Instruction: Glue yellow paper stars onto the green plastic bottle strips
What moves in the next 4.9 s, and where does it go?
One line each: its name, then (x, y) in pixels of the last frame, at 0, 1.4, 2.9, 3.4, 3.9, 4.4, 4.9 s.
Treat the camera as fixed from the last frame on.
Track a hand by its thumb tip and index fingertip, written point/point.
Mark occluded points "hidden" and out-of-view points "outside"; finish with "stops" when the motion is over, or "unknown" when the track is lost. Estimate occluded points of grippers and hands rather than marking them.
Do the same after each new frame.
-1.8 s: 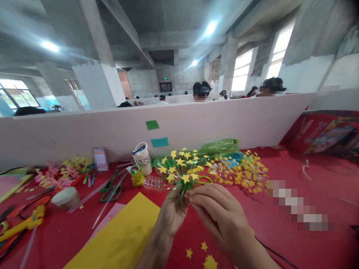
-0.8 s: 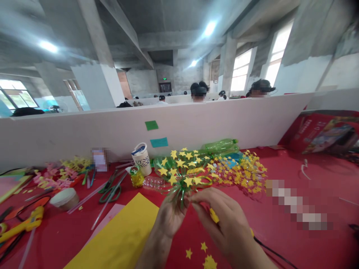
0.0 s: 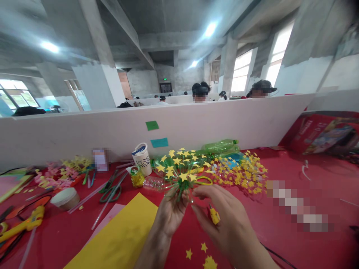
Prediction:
right hand: (199, 205)/(193, 195) (198, 206)/(189, 205) (199, 205)/(192, 194) (204, 205)/(194, 198) (200, 211)/(193, 212) (200, 204)/(192, 199) (200, 206)/(191, 206)

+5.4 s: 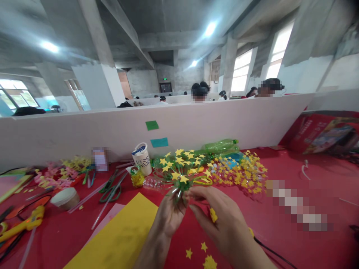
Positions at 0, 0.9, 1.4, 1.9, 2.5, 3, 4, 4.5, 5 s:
right hand: (196, 205)/(189, 194) (200, 209)/(195, 207) (195, 206)/(190, 207) (197, 206)/(189, 203) (204, 211)/(194, 198) (199, 206)/(192, 204) (202, 208)/(194, 208) (200, 206)/(194, 203) (200, 205)/(192, 200)

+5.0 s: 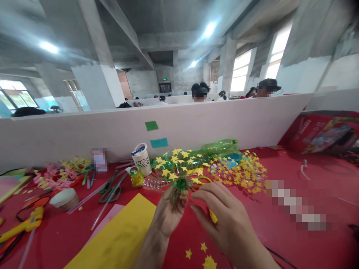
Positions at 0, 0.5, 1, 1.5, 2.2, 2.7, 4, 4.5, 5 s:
right hand: (199, 205)/(191, 200) (202, 207)/(195, 207) (212, 207)/(204, 199) (201, 206)/(192, 210) (205, 205)/(200, 200) (202, 206)/(199, 198) (197, 208)/(193, 210) (198, 207)/(190, 199) (198, 207)/(190, 198)

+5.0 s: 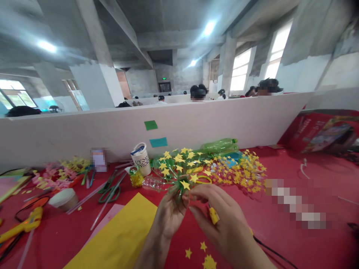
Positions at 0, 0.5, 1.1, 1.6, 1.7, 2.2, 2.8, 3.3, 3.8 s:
green plastic bottle flower with yellow stars: (182, 173) (177, 171) (178, 168) (177, 169) (176, 169) (175, 168) (177, 169) stops
left hand: (179, 188)/(181, 186) (176, 186)/(177, 184) (176, 182)/(176, 180) (176, 183)/(176, 178) (175, 182)/(175, 179) (172, 181)/(172, 181) (174, 182)/(174, 180) (175, 183)/(177, 181) unknown
right hand: (197, 207)/(190, 198) (198, 208)/(189, 202) (198, 194)/(190, 193) (191, 192)/(187, 184) (191, 192)/(186, 186) (193, 194)/(186, 198) (192, 195)/(186, 188) (189, 197)/(183, 199) (191, 195)/(186, 198)

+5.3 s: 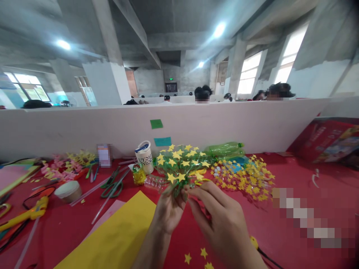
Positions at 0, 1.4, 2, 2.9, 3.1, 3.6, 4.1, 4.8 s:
right hand: (195, 202)/(187, 196) (195, 201)/(189, 191) (195, 203)/(188, 201) (197, 206)/(187, 195) (193, 202)/(185, 203) (200, 200)/(191, 200) (196, 202)/(187, 192) (196, 204)/(185, 202)

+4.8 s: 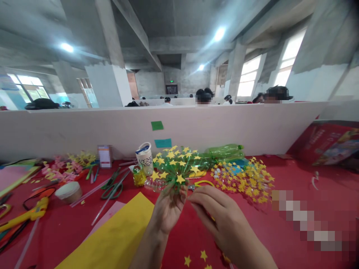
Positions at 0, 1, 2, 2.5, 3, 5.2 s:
right hand: (196, 205)/(186, 202) (195, 203)/(190, 192) (196, 203)/(192, 203) (198, 205)/(190, 206) (198, 211)/(191, 192) (205, 208)/(194, 202)

